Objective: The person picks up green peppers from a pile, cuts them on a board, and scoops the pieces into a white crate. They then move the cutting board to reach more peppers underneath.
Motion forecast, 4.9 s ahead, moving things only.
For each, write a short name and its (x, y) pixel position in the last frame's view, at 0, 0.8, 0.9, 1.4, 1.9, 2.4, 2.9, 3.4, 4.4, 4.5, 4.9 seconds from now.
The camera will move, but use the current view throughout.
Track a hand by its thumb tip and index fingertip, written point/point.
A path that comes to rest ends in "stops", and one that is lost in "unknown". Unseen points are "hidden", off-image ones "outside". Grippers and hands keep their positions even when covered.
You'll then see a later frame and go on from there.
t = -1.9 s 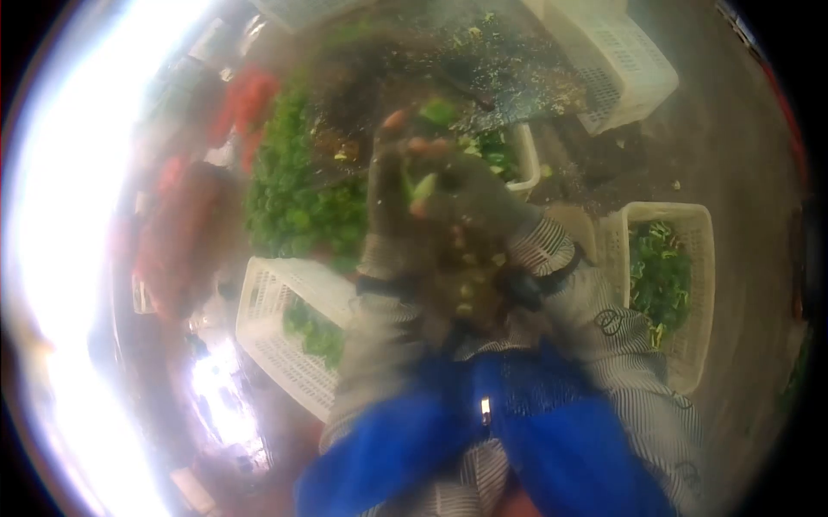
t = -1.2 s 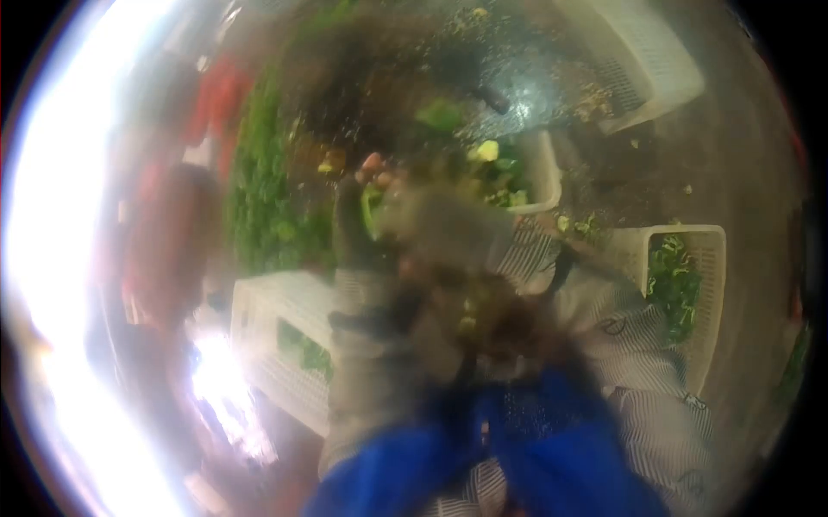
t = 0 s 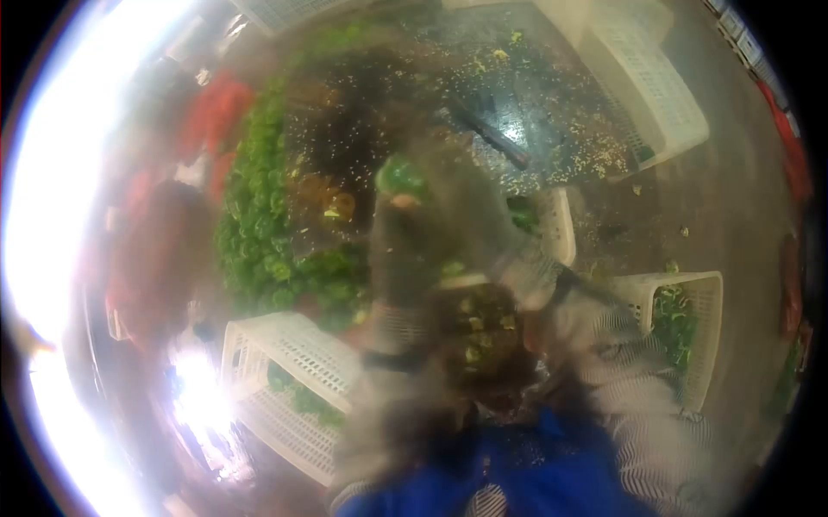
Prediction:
dark-bladed knife: (492, 136) (492, 136) (492, 136) (491, 136) (473, 147) (443, 204) (466, 165) (442, 193) (506, 161) stops
green bell pepper: (402, 178) (464, 223) (460, 231) (414, 210) (353, 207) (366, 202) (391, 216) (381, 221) (429, 204) (430, 212) (431, 214)
left hand: (377, 196)/(403, 196) (441, 193)/(456, 192) (445, 202)/(461, 200) (431, 236)/(425, 202) (313, 209)/(341, 189) (382, 215)/(338, 205) (352, 218)/(367, 200) (405, 248)/(368, 202) (439, 218)/(414, 171) (439, 217)/(409, 175) (436, 213)/(425, 187)
right hand: (408, 195)/(418, 146) (487, 162)/(479, 155) (476, 196)/(472, 158) (520, 160)/(511, 137) (498, 158)/(495, 136) (460, 251)/(453, 220) (498, 193)/(490, 174) (473, 205)/(458, 188) (454, 239)/(455, 208) (458, 237)/(463, 212) (454, 225)/(457, 221)

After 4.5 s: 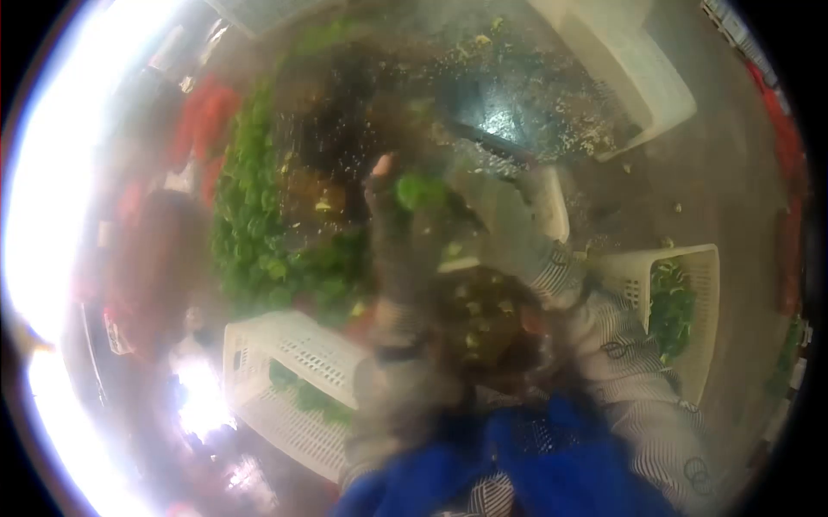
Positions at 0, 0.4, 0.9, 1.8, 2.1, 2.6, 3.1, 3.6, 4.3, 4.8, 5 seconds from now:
green bell pepper: (420, 194) (426, 197) (438, 217) (463, 196) (455, 203) (438, 216) (436, 222) (444, 249) (420, 216) hidden hidden
left hand: (429, 196)/(397, 157) (426, 194)/(414, 170) (447, 219)/(437, 182) (478, 206)/(453, 175) (458, 205)/(424, 171) (437, 197)/(423, 165) (402, 182)/(413, 162) (449, 222)/(450, 182) (393, 183)/(388, 161) (474, 188)/(452, 152) (455, 186)/(426, 155)
right hand: (450, 214)/(452, 188) (445, 203)/(448, 199) (448, 201)/(443, 187) (487, 166)/(478, 162) (499, 154)/(500, 140) (452, 216)/(442, 179) (462, 238)/(431, 195) (470, 246)/(442, 222) (474, 199)/(470, 169) (491, 189)/(470, 186) (487, 190)/(480, 163)

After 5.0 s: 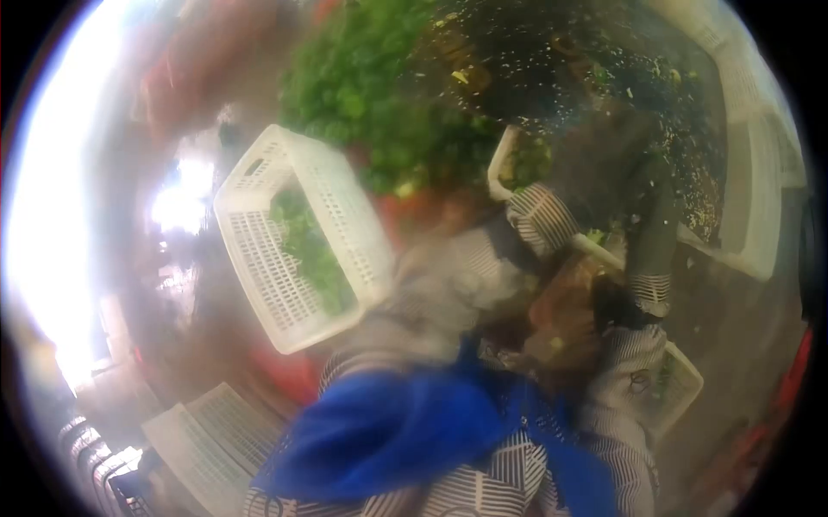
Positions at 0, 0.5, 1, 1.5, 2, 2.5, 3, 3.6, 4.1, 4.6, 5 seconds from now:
dark-bladed knife: (637, 146) (637, 146) (637, 146) (637, 146) (614, 157) (647, 185) (619, 180) (584, 139) (578, 138) (563, 140) (568, 123)
green bell pepper: hidden hidden hidden hidden (403, 122) (533, 104) (561, 107) (563, 102) (569, 100) (570, 98) (543, 101)
left hand: (658, 163)/(654, 120) (199, 249)/(179, 234) (429, 135)/(430, 125) (417, 109)/(412, 103) (366, 120)/(403, 117) (497, 85)/(515, 94) (558, 119)/(549, 88) (527, 111)/(525, 90) (547, 112)/(542, 90) (559, 107)/(549, 77) (529, 112)/(522, 90)
right hand: (637, 184)/(648, 161) (280, 233)/(278, 166) (650, 157)/(662, 143) (644, 151)/(658, 146) (640, 166)/(648, 169) (640, 218)/(640, 213) (615, 203)/(621, 191) (581, 163)/(597, 155) (591, 168)/(596, 158) (561, 163)/(571, 164) (579, 155)/(570, 152)

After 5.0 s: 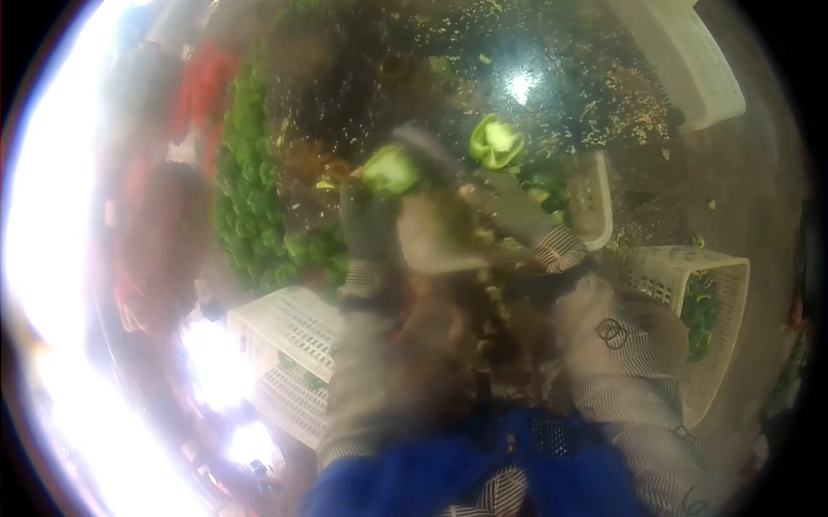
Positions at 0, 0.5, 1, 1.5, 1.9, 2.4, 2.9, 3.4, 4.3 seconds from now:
dark-bladed knife: (440, 155) (542, 88) (550, 93) stops
green pepper half: (497, 142) (497, 142) (489, 142) (457, 187) (464, 189) (490, 171) (451, 174) (491, 188) (473, 161)
left hand: (392, 185)/(372, 165) (384, 190)/(365, 165) (385, 175)/(356, 151) (443, 196)/(433, 161) (464, 202)/(434, 176) (508, 191)/(476, 171) (453, 197)/(437, 170) (471, 201)/(467, 176) (475, 182)/(454, 153)
right hand: (463, 191)/(459, 187) (549, 111)/(557, 87) (502, 135)/(497, 109) (476, 179)/(470, 159) (498, 229)/(513, 131) (540, 185)/(535, 109) (530, 178)/(521, 110) (524, 185)/(517, 158) (558, 179)/(554, 150)

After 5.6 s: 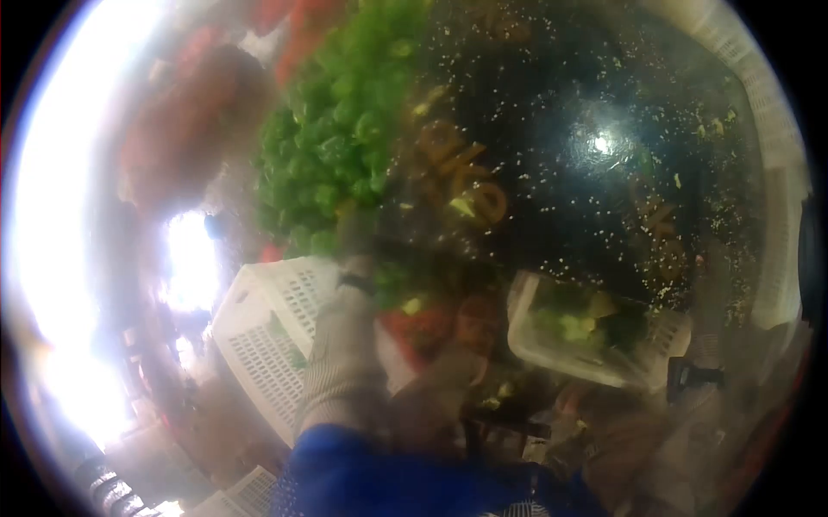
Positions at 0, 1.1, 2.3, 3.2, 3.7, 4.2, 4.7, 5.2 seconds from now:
green bell pepper: hidden (610, 203) (591, 154) (583, 132) (599, 121) (596, 122) (574, 107) (577, 107)
green bell pepper: hidden hidden hidden (528, 170) (559, 170) (560, 175) (541, 159) (544, 160)
green bell pepper: hidden hidden hidden hidden hidden (323, 200) (434, 206) (564, 221)
left hand: (377, 221)/(361, 209) (361, 152)/(332, 127) (436, 266)/(428, 251) (520, 243)/(515, 189) (357, 215)/(341, 206) (339, 205)/(304, 187) (350, 181)/(341, 167) (359, 202)/(345, 201)
right hand: (703, 256)/(709, 229) (598, 184)/(607, 152) (548, 179)/(541, 142) (536, 213)/(539, 157) (529, 183)/(537, 137) (535, 185)/(537, 134) (520, 175)/(510, 130) (526, 165)/(514, 126)

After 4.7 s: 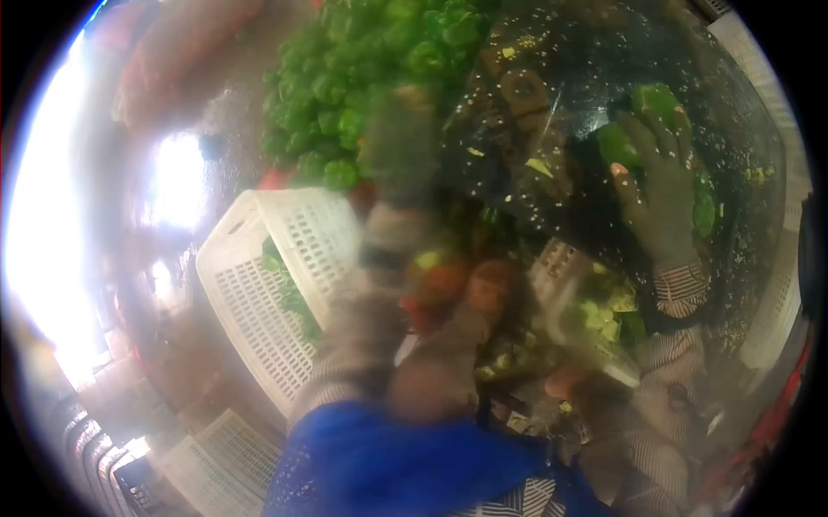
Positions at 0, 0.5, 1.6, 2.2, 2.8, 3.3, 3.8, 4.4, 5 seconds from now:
dark-bladed knife: hidden hidden hidden (753, 355) (744, 284) (741, 326) (729, 320) (725, 361) (757, 343)
green bell pepper: (656, 107) (659, 109) (669, 119) (678, 121) stops
green bell pepper: (620, 146) (623, 148) (636, 153) (651, 159) stops
green bell pepper: (517, 161) (636, 216) hidden (648, 202) stops
green bell pepper: hidden hidden (472, 167) (717, 365) (719, 249) (722, 279) (724, 287) (721, 292) (728, 342)
left hand: (420, 107)/(415, 88) (386, 137)/(370, 134) (420, 219)/(420, 194) (714, 373)/(736, 349) (708, 266)/(715, 228) (720, 298)/(714, 266) (720, 296)/(725, 265) (717, 304)/(733, 266) (717, 343)/(757, 297)
right hand: (619, 159)/(623, 112) (630, 153)/(628, 109) (668, 229)/(702, 171) (715, 368)/(736, 338) (717, 295)/(729, 275) (714, 332)/(726, 312) (707, 329)/(714, 312) (695, 384)/(705, 367) (738, 347)/(765, 298)

